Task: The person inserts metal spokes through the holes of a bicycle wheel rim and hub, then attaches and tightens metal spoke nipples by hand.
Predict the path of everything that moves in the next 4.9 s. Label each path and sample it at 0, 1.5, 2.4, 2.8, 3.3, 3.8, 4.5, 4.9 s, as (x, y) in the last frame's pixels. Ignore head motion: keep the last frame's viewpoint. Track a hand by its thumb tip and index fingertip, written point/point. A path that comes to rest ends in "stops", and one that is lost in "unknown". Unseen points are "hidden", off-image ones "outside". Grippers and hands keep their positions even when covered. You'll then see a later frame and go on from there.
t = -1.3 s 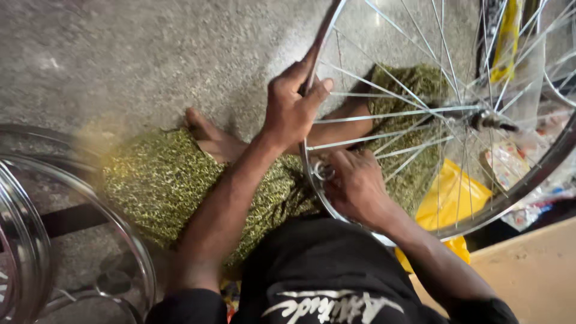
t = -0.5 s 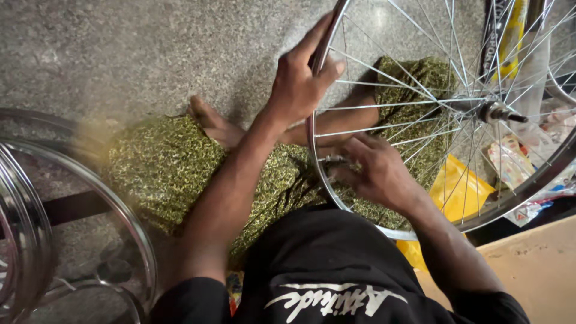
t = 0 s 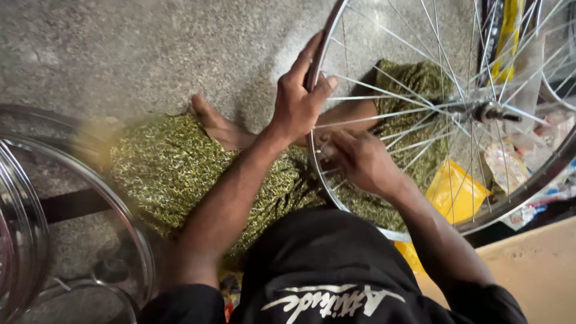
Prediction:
chrome spoked bicycle wheel: (472, 110) (476, 105) (480, 105) (474, 110) (476, 44) (382, 228) hidden hidden
left hand: (332, 81)/(317, 35) (335, 77)/(328, 25) (334, 76)/(327, 26) (336, 84)/(328, 36) unknown
right hand: (334, 151)/(330, 141) (336, 152)/(328, 137) (327, 158)/(335, 145) (334, 165)/(335, 156) (279, 281)/(263, 279) (297, 273)/(281, 271) (332, 225)/(338, 179) (368, 217)/(376, 168)

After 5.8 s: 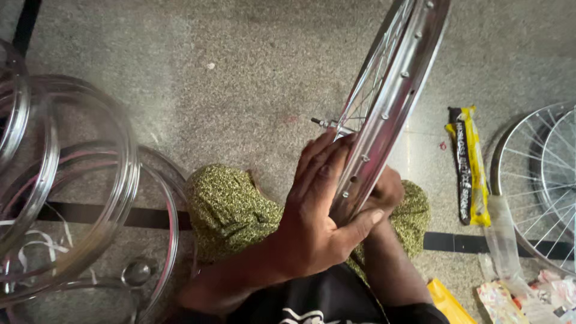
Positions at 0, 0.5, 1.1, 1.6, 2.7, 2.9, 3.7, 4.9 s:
left hand: (374, 214)/(347, 142) (367, 212)/(333, 148) (387, 210)/(354, 141) (388, 219)/(353, 146) (369, 211)/(338, 143) (369, 209)/(337, 135) (372, 211)/(342, 145) (376, 207)/(343, 133)
right hand: (345, 190)/(349, 176) (371, 175)/(363, 165) (355, 169)/(362, 148) (364, 191)/(371, 179) (364, 160)/(351, 154) (361, 200)/(356, 184) (346, 165)/(356, 160) (370, 169)/(355, 151)

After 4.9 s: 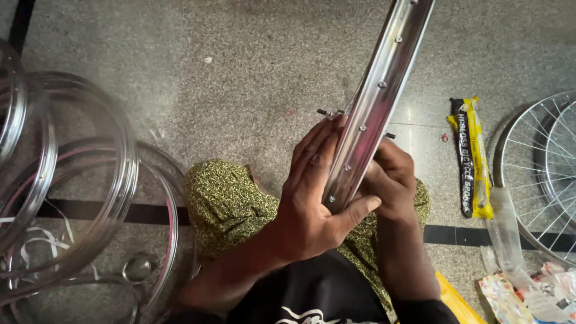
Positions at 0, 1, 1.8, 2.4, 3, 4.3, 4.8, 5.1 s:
chrome spoked bicycle wheel: (362, 124) (369, 125) (373, 125) (367, 114) (363, 121) (365, 128) (371, 121) (364, 123)
left hand: (374, 200)/(340, 125) (386, 213)/(343, 141) (387, 216)/(345, 148) (367, 204)/(335, 142) (372, 202)/(332, 137) (359, 203)/(327, 151) (367, 199)/(335, 132) (373, 196)/(334, 125)
right hand: (369, 163)/(354, 144) (384, 187)/(372, 154) (347, 165)/(360, 148) (377, 173)/(382, 162) (363, 176)/(363, 166) (346, 186)/(345, 160) (380, 157)/(363, 146) (363, 195)/(362, 169)

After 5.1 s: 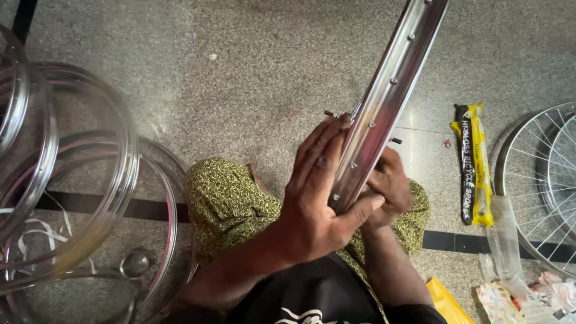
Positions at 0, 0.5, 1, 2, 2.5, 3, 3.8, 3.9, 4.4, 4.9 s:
chrome spoked bicycle wheel: (369, 128) (376, 134) (376, 125) (373, 137) (382, 130) (396, 126) (412, 123) (416, 118) (387, 118) (372, 123)
left hand: (376, 201)/(339, 130) (382, 215)/(341, 144) (384, 222)/(340, 150) (377, 220)/(339, 156) (390, 221)/(357, 147) (425, 212)/(393, 127) (449, 203)/(420, 117) (449, 202)/(422, 118) (382, 184)/(357, 121) (375, 197)/(343, 118)
right hand: (365, 200)/(365, 174) (370, 194)/(362, 170) (346, 160)/(363, 145) (351, 193)/(365, 180) (387, 184)/(387, 169) (394, 166)/(397, 156) (422, 150)/(425, 143) (435, 151)/(441, 145) (380, 159)/(379, 139) (367, 169)/(362, 155)

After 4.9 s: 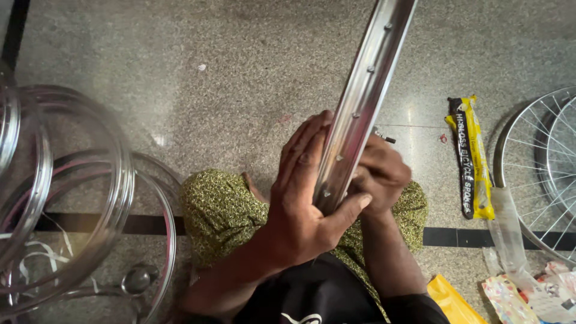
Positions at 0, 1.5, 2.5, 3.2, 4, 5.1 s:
chrome spoked bicycle wheel: (353, 126) (361, 133) (370, 132) (370, 137) (362, 133) (346, 120)
left hand: (362, 198)/(324, 124) (379, 221)/(334, 152) (368, 223)/(339, 168) (375, 206)/(346, 147) (390, 207)/(350, 142) (233, 110)/(229, 103)
right hand: (354, 170)/(349, 158) (338, 172)/(348, 155) (363, 168)/(368, 155) (361, 173)/(362, 165) (399, 185)/(401, 166) (380, 155)/(380, 146)

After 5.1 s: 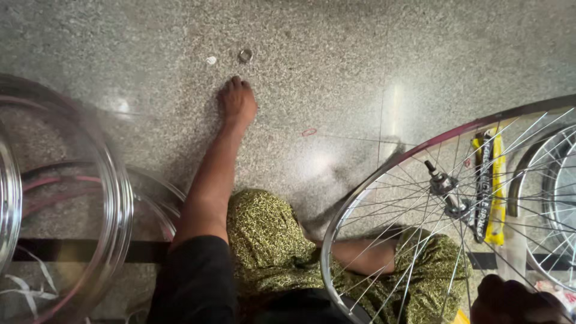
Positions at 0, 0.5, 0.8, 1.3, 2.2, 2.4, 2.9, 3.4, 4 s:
chrome spoked bicycle wheel: (448, 193) (444, 199) (454, 201) (461, 220) (552, 323) outside (512, 323) outside outside
small ring-shaped metal spoke wrench: (245, 56) (235, 62) (253, 112) (248, 226) (494, 318) (465, 278) (467, 287) hidden hidden
left hand: (248, 95)/(242, 83) (244, 75)/(237, 60) (251, 124)/(249, 118) (254, 253)/(253, 229) outside outside outside outside outside
right hand: (510, 277)/(512, 263) (487, 267)/(487, 258) (462, 249)/(461, 242) (444, 256)/(443, 247) outside/(501, 320) (494, 315)/(491, 303) (485, 316)/(485, 307) outside/(452, 314) outside/(476, 316)

